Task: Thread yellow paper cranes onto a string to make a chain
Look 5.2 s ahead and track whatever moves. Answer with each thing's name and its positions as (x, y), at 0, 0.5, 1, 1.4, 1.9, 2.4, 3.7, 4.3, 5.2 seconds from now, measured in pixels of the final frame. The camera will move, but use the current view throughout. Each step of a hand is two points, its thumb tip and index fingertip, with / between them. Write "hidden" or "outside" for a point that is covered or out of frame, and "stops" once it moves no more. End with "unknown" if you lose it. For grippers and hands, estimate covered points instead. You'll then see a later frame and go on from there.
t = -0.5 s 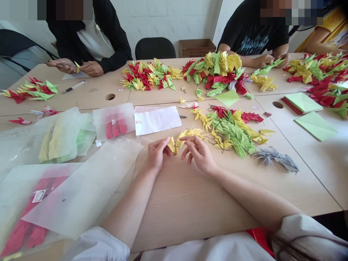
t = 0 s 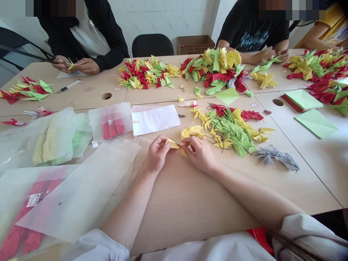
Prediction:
yellow paper crane: (172, 144) (170, 144) (164, 143) (166, 142) (175, 143) (177, 147) (174, 141) (172, 145) (171, 144)
string of yellow paper cranes: (191, 133) (195, 135) (194, 143) (211, 148) (208, 148) (207, 148) (213, 147) stops
left hand: (173, 142)/(170, 143) (169, 142)/(168, 144) (164, 141)/(162, 143) (166, 140)/(165, 145) (175, 142)/(177, 142) (179, 148)/(180, 149) (173, 145)/(172, 141) (178, 147)/(179, 154) (181, 149)/(180, 147)
right hand: (184, 147)/(182, 144) (184, 149)/(183, 149) (179, 154)/(177, 144) (186, 147)/(182, 146) (182, 148)/(179, 141) (181, 150)/(179, 145) (187, 143)/(184, 145) (180, 149)/(177, 145) (182, 147)/(181, 146)

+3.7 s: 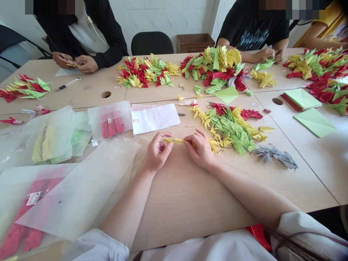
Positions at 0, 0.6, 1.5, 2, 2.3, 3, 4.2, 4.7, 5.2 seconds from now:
left hand: (173, 144)/(172, 139) (178, 146)/(179, 153) (180, 147)/(180, 146) (182, 148)/(180, 146) (181, 147)/(177, 145) (174, 140)/(174, 145) (183, 148)/(183, 145) (181, 148)/(181, 144) (179, 146)/(180, 144)
right hand: (187, 142)/(184, 143) (180, 148)/(177, 144) (182, 145)/(180, 145) (183, 145)/(182, 145) (185, 144)/(185, 137) (184, 146)/(186, 142) (185, 145)/(182, 146) (182, 150)/(179, 152) (181, 154)/(179, 154)

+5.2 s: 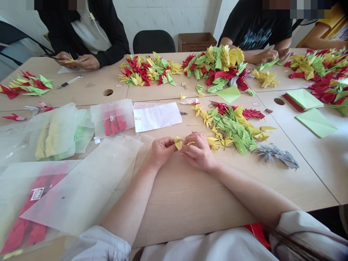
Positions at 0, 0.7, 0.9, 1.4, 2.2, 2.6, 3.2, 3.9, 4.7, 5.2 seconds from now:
yellow paper crane: (178, 144) (182, 148) (182, 147) (182, 140) (181, 138) (178, 135) (182, 140) (173, 140) (174, 139) (176, 136)
string of yellow paper cranes: (212, 143) (211, 143) (211, 143) (213, 143) (210, 141) (209, 141) (206, 137) (210, 135) stops
left hand: (181, 144)/(182, 142) (178, 147)/(183, 145) (180, 146)/(182, 143) (180, 142)/(178, 144) (178, 139)/(178, 143) (173, 137)/(174, 139) (181, 144)/(180, 142) (175, 144)/(177, 132) (175, 143)/(177, 138) (175, 137)/(178, 139)
right hand: (183, 151)/(182, 151) (178, 157)/(180, 143) (180, 151)/(180, 143) (186, 137)/(181, 139) (182, 143)/(185, 132) (182, 142)/(182, 131) (184, 140)/(183, 142) (189, 134)/(192, 140) (191, 134)/(193, 141) (192, 134)/(193, 137)

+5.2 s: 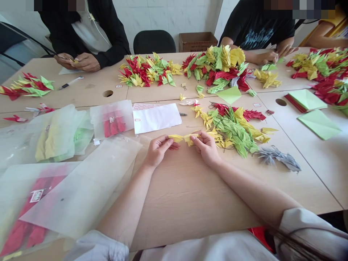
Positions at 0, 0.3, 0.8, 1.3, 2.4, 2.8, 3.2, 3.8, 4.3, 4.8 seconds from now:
yellow paper crane: (176, 138) (177, 137) (179, 139) (181, 145) (180, 139) (178, 143) (174, 138) (175, 138) (173, 136) (177, 140)
left hand: (174, 139)/(177, 141) (174, 140)/(178, 143) (176, 142)/(180, 145) (176, 143)/(182, 148) (175, 141)/(179, 143) (178, 144)/(179, 146) (173, 138)/(174, 141) (174, 138)/(175, 140) (170, 136)/(173, 139) (175, 140)/(175, 143)
right hand: (192, 137)/(192, 140) (191, 137)/(189, 139) (191, 136)/(191, 141) (188, 138)/(195, 147) unknown

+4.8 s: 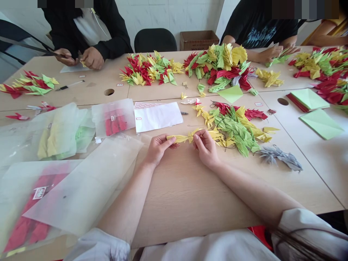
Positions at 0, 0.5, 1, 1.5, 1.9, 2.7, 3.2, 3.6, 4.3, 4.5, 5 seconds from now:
yellow paper crane: (178, 138) (181, 138) (180, 138) (179, 145) (179, 145) (162, 136) (167, 140) stops
string of yellow paper cranes: (209, 135) (208, 135) (208, 135) (207, 135) (208, 135) (207, 136) (200, 137) stops
left hand: (177, 138)/(177, 142) (177, 138)/(175, 137) (177, 140)/(176, 140) (179, 146)/(177, 148) (179, 144)/(178, 148) (155, 133)/(159, 135) (185, 146)/(186, 141) (184, 143)/(183, 140) (180, 142)/(175, 138) (181, 143)/(176, 139) (186, 148)/(183, 145)
right hand: (196, 136)/(196, 139) (188, 138)/(190, 144) (187, 140)/(190, 145) (184, 145)/(185, 145) (184, 145)/(186, 147) (197, 142)/(192, 134) (191, 144)/(182, 136) (196, 140)/(184, 135) (196, 140)/(190, 136) (189, 145)/(187, 141) (187, 148)/(187, 145)

